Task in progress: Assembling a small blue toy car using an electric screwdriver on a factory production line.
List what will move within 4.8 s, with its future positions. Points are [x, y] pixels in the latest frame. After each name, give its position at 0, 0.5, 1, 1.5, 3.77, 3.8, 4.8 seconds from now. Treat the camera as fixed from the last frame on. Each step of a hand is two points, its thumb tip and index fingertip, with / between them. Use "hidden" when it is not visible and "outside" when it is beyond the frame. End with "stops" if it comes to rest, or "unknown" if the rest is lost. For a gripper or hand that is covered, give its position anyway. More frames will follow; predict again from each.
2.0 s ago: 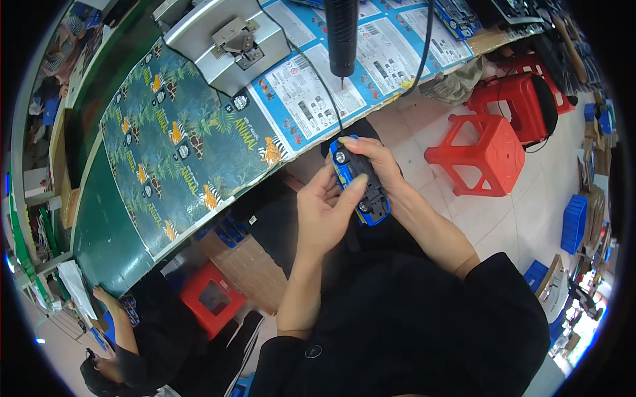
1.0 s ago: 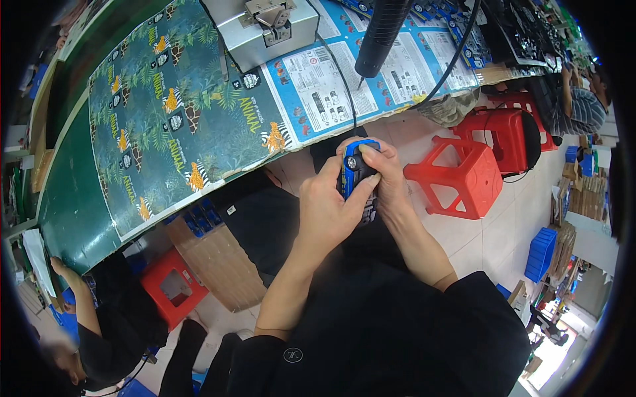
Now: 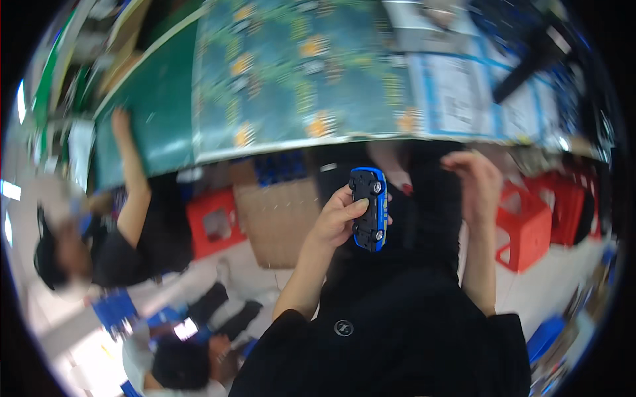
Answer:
blue toy car: [369, 209] [302, 154] hidden hidden hidden hidden hidden
blue toy car: hidden hidden hidden hidden [531, 70] [495, 68] [329, 166]
black electric screwdriver: [532, 62] [532, 62] [532, 62] [532, 62] [603, 183] [598, 170] [555, 95]
left hand: [364, 203]/[376, 186] [290, 158]/[296, 156] [316, 153]/[319, 156] [326, 199]/[326, 203] [540, 66]/[534, 41] [483, 42]/[484, 27] [305, 142]/[342, 136]
right hand: [471, 158]/[452, 160] [376, 110]/[377, 114] [379, 113]/[386, 124] [381, 135]/[381, 140] [593, 165]/[599, 151] [592, 151]/[597, 139] [541, 77]/[549, 72]

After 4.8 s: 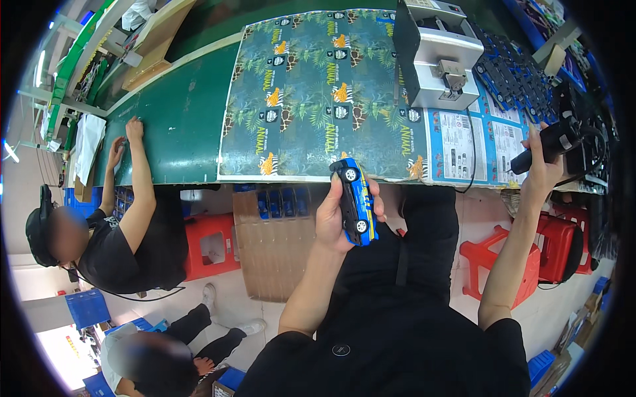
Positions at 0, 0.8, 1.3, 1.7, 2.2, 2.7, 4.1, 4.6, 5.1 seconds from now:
blue toy car: [355, 201] [265, 223] [249, 206] stops
blue toy car: hidden hidden hidden hidden [521, 88] [491, 82] [404, 175] [391, 197] [300, 239]
black electric screwdriver: [545, 146] [564, 146] [576, 143] [570, 159] [566, 176] [583, 210] [530, 123] stops
left hand: [331, 179]/[364, 178] [270, 220]/[266, 226] [257, 206]/[249, 208] [295, 232]/[284, 229] [426, 195]/[433, 183] [487, 81]/[455, 51] [406, 189]/[396, 168] [379, 178]/[387, 169] [308, 234]/[303, 223]
right hand: [533, 132]/[541, 125] [549, 140]/[546, 145] [559, 136]/[556, 140] [570, 142]/[566, 138] [552, 171]/[552, 160] [571, 214]/[571, 194] [390, 192]/[417, 141] [392, 203]/[402, 171] [323, 254]/[326, 232]

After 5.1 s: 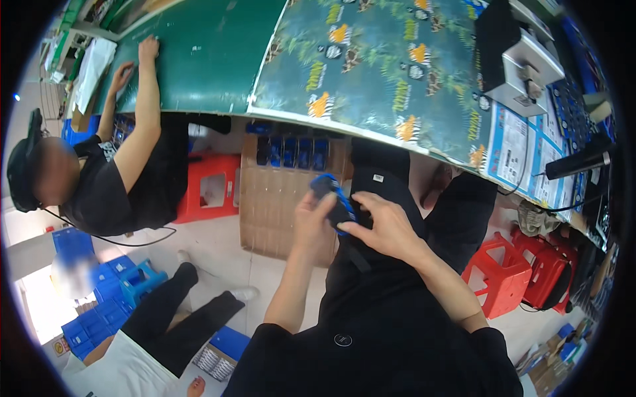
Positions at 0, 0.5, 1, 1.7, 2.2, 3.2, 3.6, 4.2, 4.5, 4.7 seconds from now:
blue toy car: [334, 203] [325, 172] [335, 164] hidden hidden hidden hidden hidden hidden hidden
blue toy car: [578, 187] [578, 187] [578, 187] [578, 187] [578, 187] [578, 187] [578, 187] [572, 215] [521, 223] [480, 195]
left hand: [333, 197]/[328, 183] [334, 159]/[324, 156] [335, 171]/[331, 168] [344, 163]/[335, 157] [331, 179]/[325, 179] [321, 196]/[321, 194] [326, 170]/[326, 169] [370, 180]/[370, 172] [490, 227]/[493, 204] [480, 183]/[477, 174]
right hand: [351, 223]/[359, 199] [375, 219]/[381, 204] [393, 226]/[398, 213] [413, 226]/[417, 216] [407, 210]/[409, 202] [453, 215]/[456, 202] [584, 219]/[581, 218] [563, 215]/[570, 214] [506, 238]/[525, 222] [478, 222]/[495, 191]

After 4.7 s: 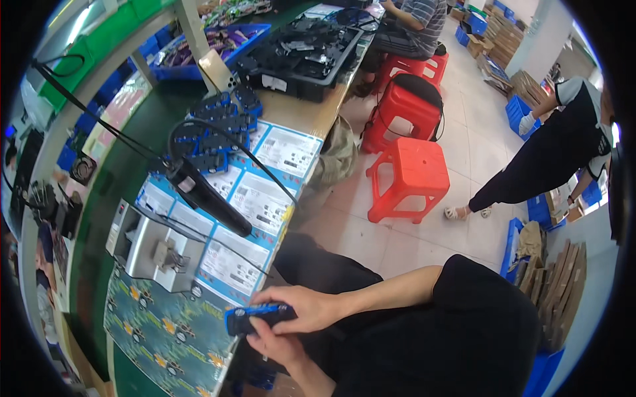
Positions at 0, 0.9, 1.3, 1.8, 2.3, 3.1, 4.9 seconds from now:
blue toy car: [260, 318] [263, 331] [267, 336] [267, 336] [256, 336] [208, 322] [213, 313]
black electric screwdriver: [207, 197] [207, 197] [207, 197] [207, 197] [207, 197] [216, 193] [162, 277]
left hand: [248, 320]/[250, 304] [279, 333]/[268, 324] [264, 336]/[261, 325] [274, 325]/[259, 318] [251, 327]/[248, 318] [195, 316]/[186, 307] [208, 298]/[199, 290]
right hand: [276, 332]/[256, 305] [262, 346]/[249, 336] [254, 327]/[244, 323] [247, 328]/[247, 327] [224, 329]/[233, 327] [199, 190]/[201, 150] [141, 300]/[144, 286]

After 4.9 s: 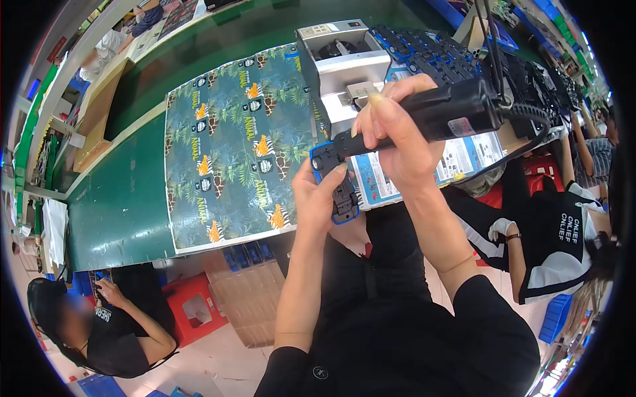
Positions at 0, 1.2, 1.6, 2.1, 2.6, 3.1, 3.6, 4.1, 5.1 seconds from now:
blue toy car: [335, 183] [322, 190] [295, 198] [286, 198] [303, 193] [302, 193] [300, 195] [302, 193] [313, 186]
black electric screwdriver: [422, 117] [442, 150] [449, 88] [352, 35] [438, 166] [395, 179] [436, 72] [411, 86] [370, 199]
left hand: [345, 167]/[341, 154] [314, 170]/[318, 163] [304, 193]/[290, 167] [290, 198]/[277, 167] [312, 188]/[295, 165] [312, 189]/[295, 169] [310, 191]/[292, 165] [310, 186]/[294, 166] [321, 181]/[307, 164]
right hand: [379, 105]/[390, 100] [473, 126]/[463, 128] [416, 66]/[423, 66] [321, 49]/[338, 54] [410, 162]/[411, 154] [343, 196]/[356, 182] [396, 50]/[400, 55] [374, 70]/[378, 79] [364, 200]/[373, 187]

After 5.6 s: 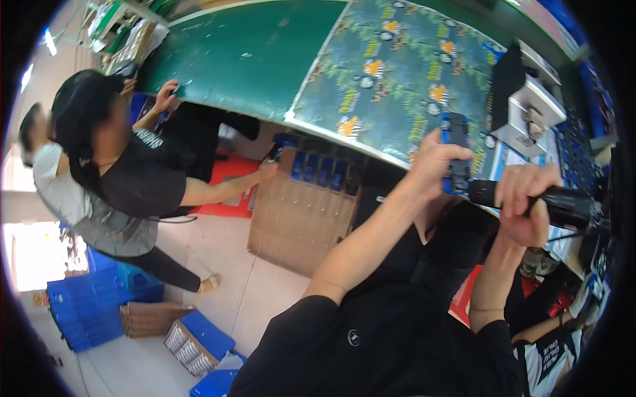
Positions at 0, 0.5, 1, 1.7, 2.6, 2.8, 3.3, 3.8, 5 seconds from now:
blue toy car: [455, 153] [419, 148] [306, 205] [328, 206] [317, 188] [338, 177] [352, 136] [373, 108] [248, 22]
black electric screwdriver: [532, 201] [542, 201] [535, 174] [534, 192] [536, 198] [536, 201] [540, 201] [540, 202] [551, 226]
left hand: [465, 152]/[461, 137] [417, 138]/[414, 115] [318, 184]/[320, 182] [329, 186]/[337, 192] [329, 189]/[322, 166] [345, 186]/[341, 157] [293, 105]/[360, 98] [314, 79]/[359, 78] [415, 149]/[422, 123]
right hand: [540, 211]/[535, 192] [540, 197]/[543, 189] [535, 157]/[533, 163] [541, 178]/[539, 178] [538, 181]/[537, 178] [536, 184]/[537, 183] [532, 186]/[534, 181] [532, 187]/[534, 181] [543, 208]/[544, 204]

